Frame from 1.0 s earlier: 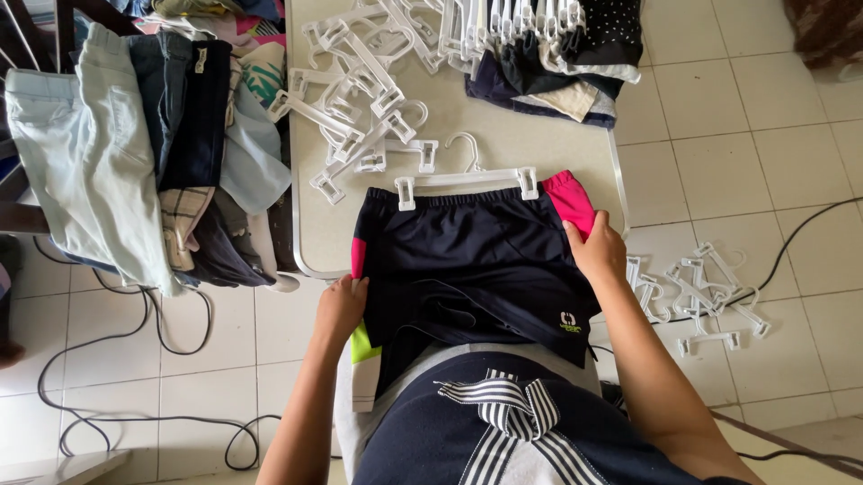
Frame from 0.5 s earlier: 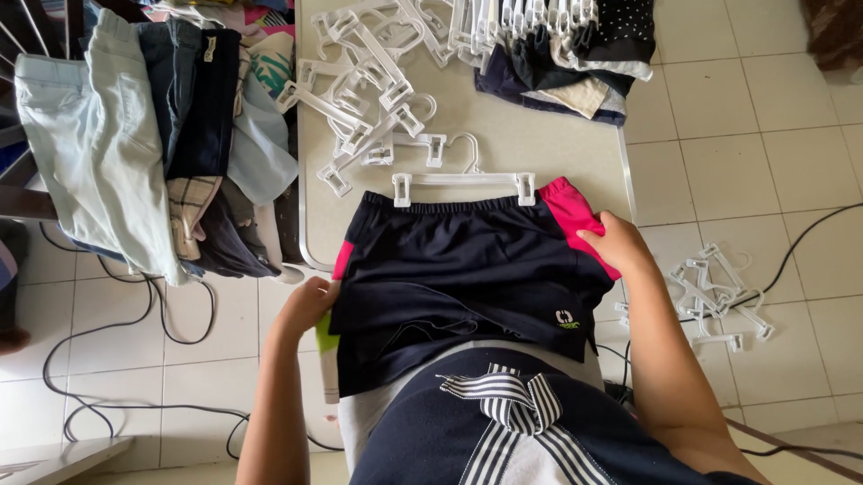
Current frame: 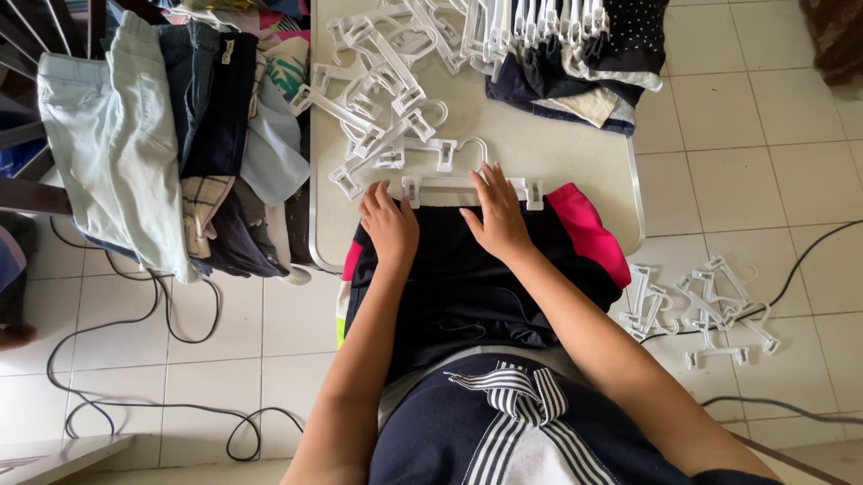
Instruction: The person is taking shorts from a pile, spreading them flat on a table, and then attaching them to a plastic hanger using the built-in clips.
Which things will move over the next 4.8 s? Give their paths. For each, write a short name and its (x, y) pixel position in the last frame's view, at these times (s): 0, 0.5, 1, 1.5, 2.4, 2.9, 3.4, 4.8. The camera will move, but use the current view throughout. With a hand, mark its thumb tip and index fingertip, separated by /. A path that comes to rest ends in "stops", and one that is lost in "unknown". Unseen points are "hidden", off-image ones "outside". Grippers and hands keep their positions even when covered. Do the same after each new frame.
white plastic clip hanger: (472, 186) (480, 196) (483, 196) (485, 192) (483, 194) (489, 201) (487, 192) (466, 185)
left hand: (405, 201)/(387, 185) (392, 217)/(379, 191) (401, 217)/(388, 200) (409, 200)/(406, 205) (421, 219)/(409, 208) (423, 227)/(408, 204) (411, 225)/(407, 214) (404, 219)/(396, 212)
right hand: (463, 208)/(473, 171) (473, 202)/(495, 172) (477, 201)/(497, 176) (479, 197)/(498, 177) (478, 202)/(495, 183) (421, 203)/(417, 193) (416, 190)/(417, 190) (407, 211)/(399, 195)

